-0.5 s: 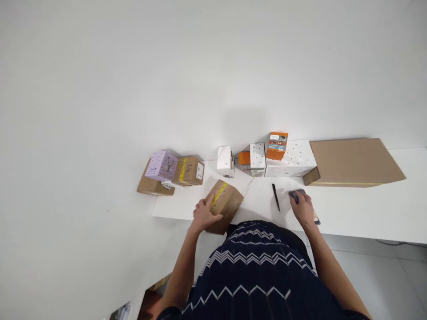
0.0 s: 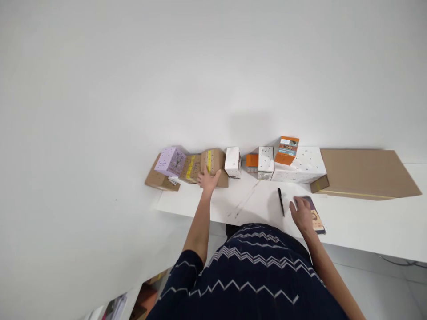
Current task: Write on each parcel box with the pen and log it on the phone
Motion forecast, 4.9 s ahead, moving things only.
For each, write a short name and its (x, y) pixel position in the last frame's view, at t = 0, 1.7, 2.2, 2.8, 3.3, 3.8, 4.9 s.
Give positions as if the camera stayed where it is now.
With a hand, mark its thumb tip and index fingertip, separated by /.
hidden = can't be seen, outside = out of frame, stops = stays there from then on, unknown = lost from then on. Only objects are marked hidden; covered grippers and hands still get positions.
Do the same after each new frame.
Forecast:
purple dotted box: (171, 162) (174, 165) (193, 185) (257, 195) (264, 197) (264, 196) (259, 200)
left hand: (219, 171)/(204, 167) (175, 169)/(157, 161) (188, 197)/(185, 188) (252, 206)/(249, 192) (254, 197)/(251, 192) (256, 197)/(248, 188) (250, 209)/(245, 199)
right hand: (291, 203)/(292, 197) (288, 204)/(289, 200) (282, 201)/(281, 199) (265, 205)/(269, 183) (270, 208)/(272, 186) (279, 193)/(276, 190) (279, 201)/(283, 200)

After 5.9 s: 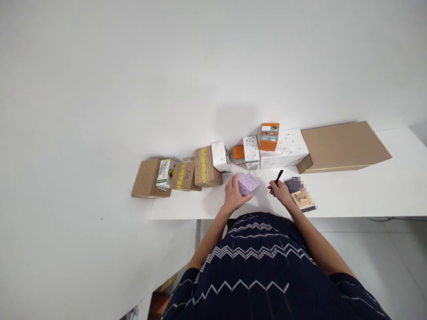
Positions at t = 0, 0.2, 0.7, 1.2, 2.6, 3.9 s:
black pen: (277, 180) (276, 179) (277, 181) (278, 175) (259, 175) (271, 181)
left hand: (253, 195)/(239, 174) (252, 197)/(233, 177) (246, 198)/(245, 181) (250, 202)/(252, 192) (255, 202)/(255, 196) (244, 197)/(239, 189)
right hand: (271, 182)/(270, 186) (271, 180)/(270, 184) (271, 180)/(270, 184) (274, 173)/(270, 176) (253, 174)/(253, 176) (271, 184)/(272, 184)

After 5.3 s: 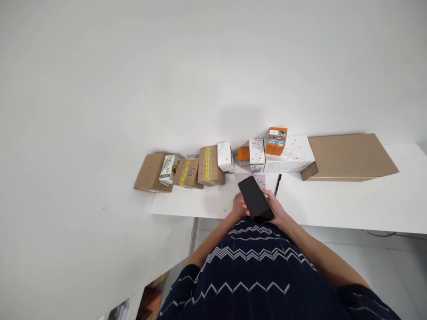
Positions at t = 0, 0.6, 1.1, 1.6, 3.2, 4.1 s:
smartphone with patterned case: (256, 199) (260, 197) (260, 197) (260, 197) (297, 203) (297, 203)
purple dotted box: (260, 181) hidden hidden hidden (255, 189) (255, 191)
right hand: (260, 190)/(246, 194) (264, 188)/(249, 191) (264, 188)/(249, 190) (265, 188)/(250, 190) (263, 200)/(266, 195) (258, 200)/(263, 178)

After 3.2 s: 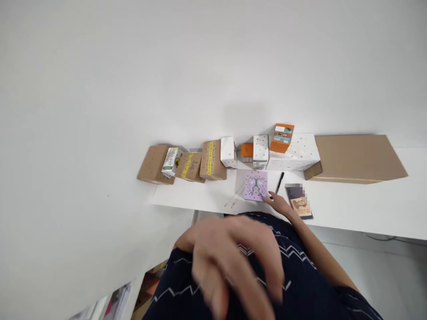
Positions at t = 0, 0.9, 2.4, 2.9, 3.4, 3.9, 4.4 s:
purple dotted box: (256, 186) (256, 187) (316, 132) stops
white Super Meal avocado box: (171, 162) (171, 162) (171, 162) (171, 160) (166, 175) (227, 198) (248, 187)
right hand: (264, 197)/(267, 192) (259, 196)/(265, 175) (315, 158)/(340, 145) (304, 190)/(310, 184) (297, 186)/(301, 181) (265, 190)/(264, 187) (266, 192)/(264, 188)

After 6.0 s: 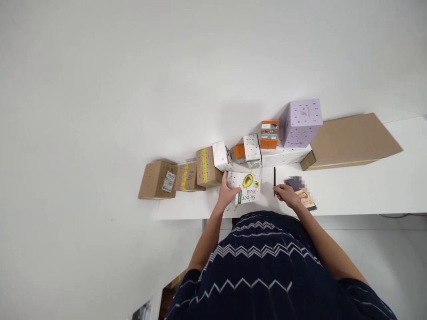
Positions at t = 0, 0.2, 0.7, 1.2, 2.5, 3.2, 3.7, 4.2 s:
black pen: (274, 181) (282, 183) (269, 181) (266, 180) (271, 183) (269, 185) (261, 192) (259, 193)
white Super Meal avocado box: (244, 187) (243, 188) (240, 188) (243, 188) (249, 187) (249, 196) stops
left hand: (239, 188)/(224, 173) (245, 190)/(234, 170) (221, 184)/(223, 187) (237, 195)/(235, 191) (234, 191)/(235, 194) (232, 190)/(233, 187) (238, 189)/(239, 190) (237, 189)/(240, 190)
right hand: (274, 188)/(277, 192) (274, 186)/(276, 186) (262, 177)/(261, 180) (260, 176)/(260, 179) (264, 178)/(264, 181) (259, 177)/(254, 180) (252, 192)/(252, 195) (251, 192)/(252, 195)

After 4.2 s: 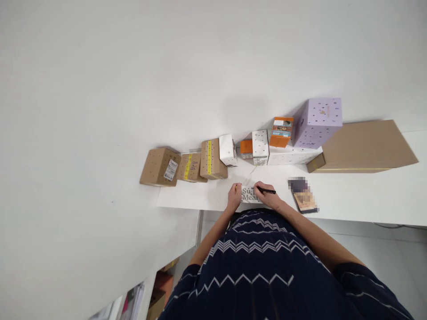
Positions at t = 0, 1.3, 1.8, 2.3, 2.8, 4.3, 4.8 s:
smartphone with patterned case: (303, 195) (301, 192) (295, 186) (258, 194) (258, 193) (298, 188) (299, 190)
black pen: (265, 190) (275, 181) stops
white Super Meal avocado box: (251, 194) (253, 180) (253, 179) (260, 176) (260, 175) (253, 179) (254, 180)
left hand: (240, 184)/(242, 186) (234, 177)/(238, 179) (235, 177)/(239, 178) (235, 176)/(239, 179) (235, 176)/(238, 180) (235, 177)/(239, 178) (249, 194)/(239, 175)
right hand: (255, 189)/(255, 191) (294, 194)/(306, 188) (301, 182)/(290, 179) (260, 184)/(246, 188) (262, 183)/(247, 187) (296, 183)/(299, 178) (293, 193)/(300, 186)

